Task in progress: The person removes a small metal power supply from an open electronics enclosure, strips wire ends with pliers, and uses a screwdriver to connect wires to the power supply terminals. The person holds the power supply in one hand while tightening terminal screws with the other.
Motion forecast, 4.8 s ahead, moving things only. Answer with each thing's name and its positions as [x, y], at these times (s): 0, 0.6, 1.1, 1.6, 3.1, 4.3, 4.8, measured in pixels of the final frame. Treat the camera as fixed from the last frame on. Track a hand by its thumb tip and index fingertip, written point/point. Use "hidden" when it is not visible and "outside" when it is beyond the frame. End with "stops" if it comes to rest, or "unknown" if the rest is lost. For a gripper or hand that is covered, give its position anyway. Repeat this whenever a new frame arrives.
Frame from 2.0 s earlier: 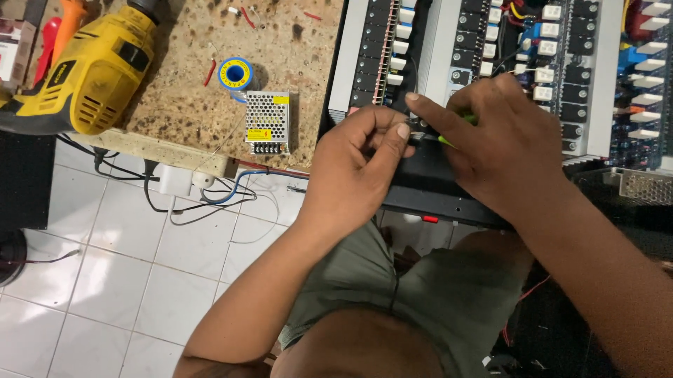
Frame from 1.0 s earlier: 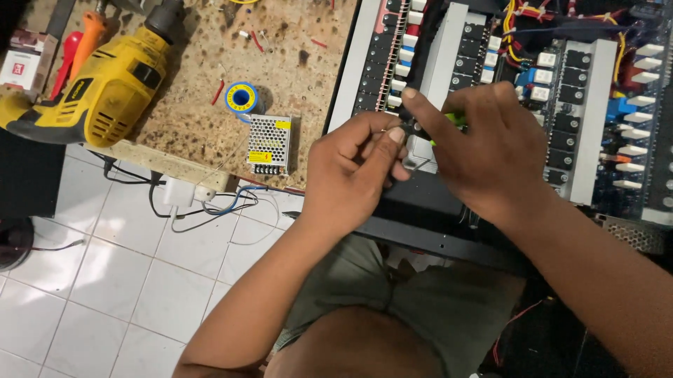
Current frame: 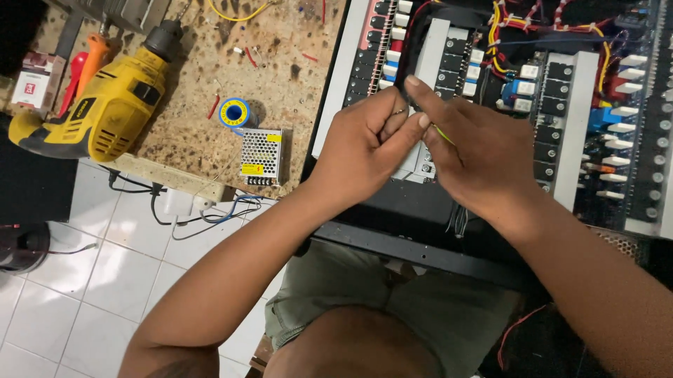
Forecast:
green-handled cutting pliers: [444, 134] [459, 142] [377, 291] [453, 173] [446, 174] [365, 334] [566, 297]
thin black wire with stripped end: [400, 111] [383, 97] [378, 92] [404, 135] [409, 145] [369, 130] [389, 142]
left hand: [419, 118]/[380, 140] [396, 112]/[383, 130] [374, 100]/[401, 95] [390, 148]/[408, 125] [403, 157]/[409, 155] [365, 142]/[395, 139] [386, 152]/[396, 148]
right hand: [432, 126]/[420, 93] [434, 136]/[438, 101] [356, 321]/[322, 333] [430, 157]/[430, 135] [438, 151]/[422, 130] [356, 353]/[324, 334] outside

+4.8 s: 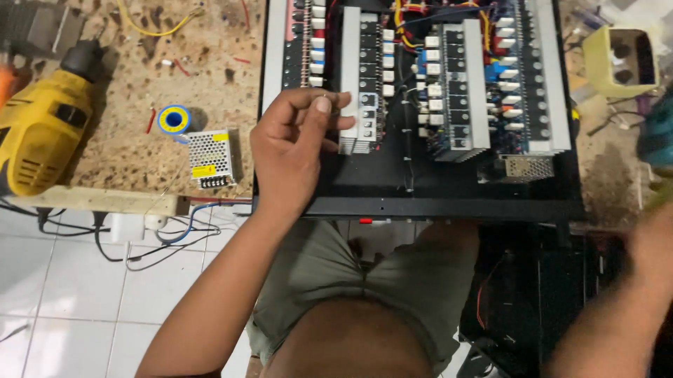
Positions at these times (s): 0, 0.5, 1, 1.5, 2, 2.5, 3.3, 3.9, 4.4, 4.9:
small perforated metal power supply with yellow labels: [211, 159] [211, 159] [211, 159] [216, 155] [218, 164] [216, 152] [309, 121] [267, 116] [247, 117] [221, 167]
green-handled cutting pliers: [509, 221] [612, 181] stops
thin black wire with stripped end: [325, 97] [342, 120] [325, 119] [341, 96] [336, 99] [334, 108] [346, 109] [318, 125] [319, 101] [314, 81]
left hand: [324, 104]/[333, 103] [334, 128]/[335, 124] [306, 115]/[313, 124] [204, 189]/[210, 127] [225, 189]/[216, 136] [218, 157]/[163, 95] [290, 116]/[261, 72] [294, 91]/[261, 44] [264, 88]/[260, 71] [158, 160]/[199, 125]
right hand: [667, 172]/[654, 189] [580, 129]/[560, 124] [326, 128]/[330, 122] [344, 117]/[343, 99] [342, 118]/[340, 101] [338, 128]/[335, 108] [348, 119]/[342, 105] [343, 125]/[322, 97] [359, 109]/[344, 88] [520, 42]/outside

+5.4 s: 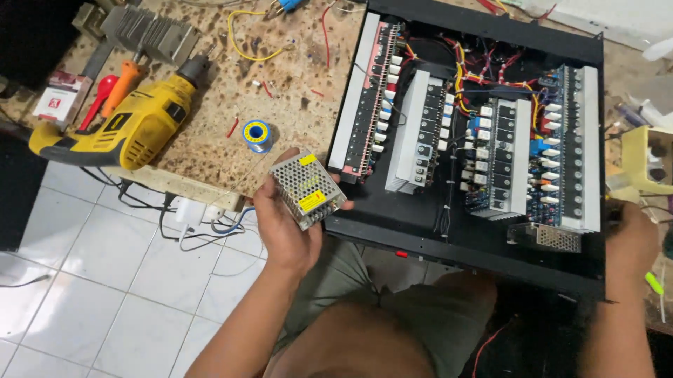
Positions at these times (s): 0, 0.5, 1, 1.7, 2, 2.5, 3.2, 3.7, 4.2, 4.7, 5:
small perforated metal power supply with yellow labels: [307, 189] [307, 170] [302, 167] [304, 182] [306, 182] [303, 184] [308, 180] stops
yellow and black screwdriver: [610, 200] [581, 198] [539, 197] [397, 155] [389, 158] [375, 147] [380, 138] [386, 137] [382, 142] [380, 139] [376, 136]
left hand: [271, 178]/[298, 151] [270, 162]/[312, 150] [269, 159]/[304, 145] [276, 164]/[311, 155] [277, 163]/[313, 155] [278, 161]/[316, 158] stops

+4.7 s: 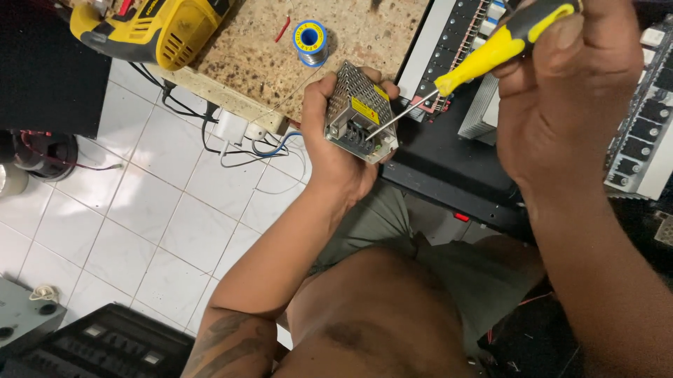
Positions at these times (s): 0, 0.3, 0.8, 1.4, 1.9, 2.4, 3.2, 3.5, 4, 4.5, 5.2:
small perforated metal power supply with yellow labels: [360, 111] [361, 112] [362, 111] [363, 113] [364, 110] [367, 113] [367, 112] [387, 83] [410, 52] stops
yellow and black screwdriver: [478, 63] [473, 58] [483, 60] [482, 61] [653, 66] [605, 40] [535, 3] [570, 70] [521, 112] [511, 119] [508, 120]
thin black wire with stripped end: [510, 16] [510, 16] [510, 16] [510, 16] [510, 16] [501, 3] outside [501, 39] [455, 97] [448, 103] [448, 104]
left hand: [329, 79]/[375, 78] [330, 78]/[379, 80] [330, 78]/[378, 81] [330, 80]/[381, 79] [328, 79]/[375, 77] [327, 84]/[373, 74] [330, 80]/[366, 71] [348, 51]/[376, 34] [375, 24]/outside [381, 25]/[414, 4] [385, 33]/[414, 2]
right hand: [560, 37]/outside [562, 36]/outside [559, 35]/outside [551, 40]/outside outside unknown

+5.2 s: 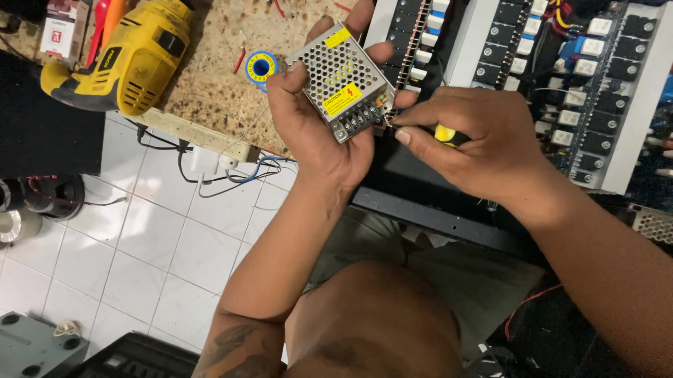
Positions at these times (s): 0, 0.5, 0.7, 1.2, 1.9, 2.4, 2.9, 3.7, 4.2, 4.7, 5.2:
small perforated metal power supply with yellow labels: [341, 82] [341, 83] [342, 81] [342, 81] [343, 81] [343, 81] [347, 80] [348, 80] [358, 73] [421, 130] [422, 131]
yellow and black screwdriver: [446, 133] [446, 135] [447, 135] [445, 135] [440, 136] [441, 134] [443, 136] [446, 141] [466, 134] [508, 101] [509, 94]
thin black wire with stripped end: [389, 122] [390, 124] [390, 123] [390, 122] [389, 121] [390, 119] [391, 120] [396, 119] [424, 107] [461, 64] [454, 62]
left hand: [306, 66]/[332, 31] [308, 69]/[332, 25] [311, 73]/[333, 21] [311, 77]/[330, 24] [313, 71]/[341, 30] [310, 69]/[358, 21] [312, 70]/[364, 13] [308, 77]/[343, 30] [321, 47]/[328, 29] [443, 77]/[448, 51] [433, 66]/[437, 68]
right hand: [400, 132]/[399, 118] [402, 129]/[402, 126] [403, 129]/[404, 128] [405, 127]/[408, 130] [403, 126]/[405, 126] [403, 123]/[399, 118] [403, 123]/[403, 122] [401, 123]/[407, 116] [425, 118]/[432, 104] [465, 76]/[467, 70] [462, 74]/[467, 73]

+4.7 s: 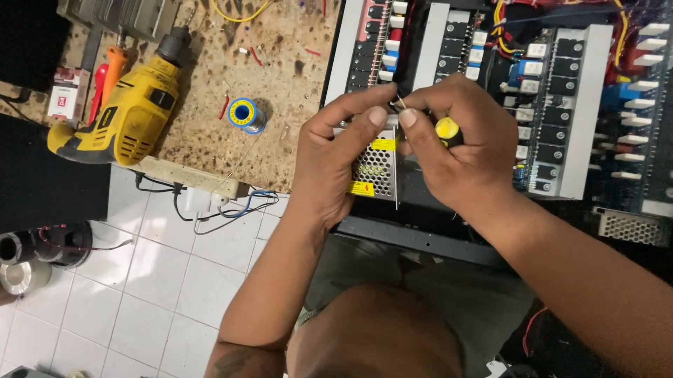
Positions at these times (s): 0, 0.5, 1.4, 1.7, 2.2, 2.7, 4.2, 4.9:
small perforated metal power supply with yellow labels: [374, 163] [378, 163] [339, 113] [337, 115] [335, 114] [327, 115] [327, 109] [332, 103]
yellow and black screwdriver: [448, 130] [448, 125] [429, 146] [424, 147] [418, 150] [417, 149] [417, 142] [428, 132]
thin black wire with stripped end: [402, 103] [396, 102] [383, 130] [380, 130] [374, 132] [375, 131] [374, 127] [382, 116]
left hand: [384, 116]/[389, 94] [377, 108]/[383, 108] [294, 89]/[323, 79] [290, 91]/[326, 79] [288, 94]/[310, 78] [274, 103]/[292, 75] [303, 110]/[286, 92] [343, 117]/[293, 68]
right hand: [407, 113]/[409, 107] [405, 111]/[409, 110] [389, 134]/[391, 138] [385, 137]/[388, 134] [380, 138]/[382, 139] [379, 135]/[382, 136] [379, 134]/[379, 132] [388, 128]/[389, 117]

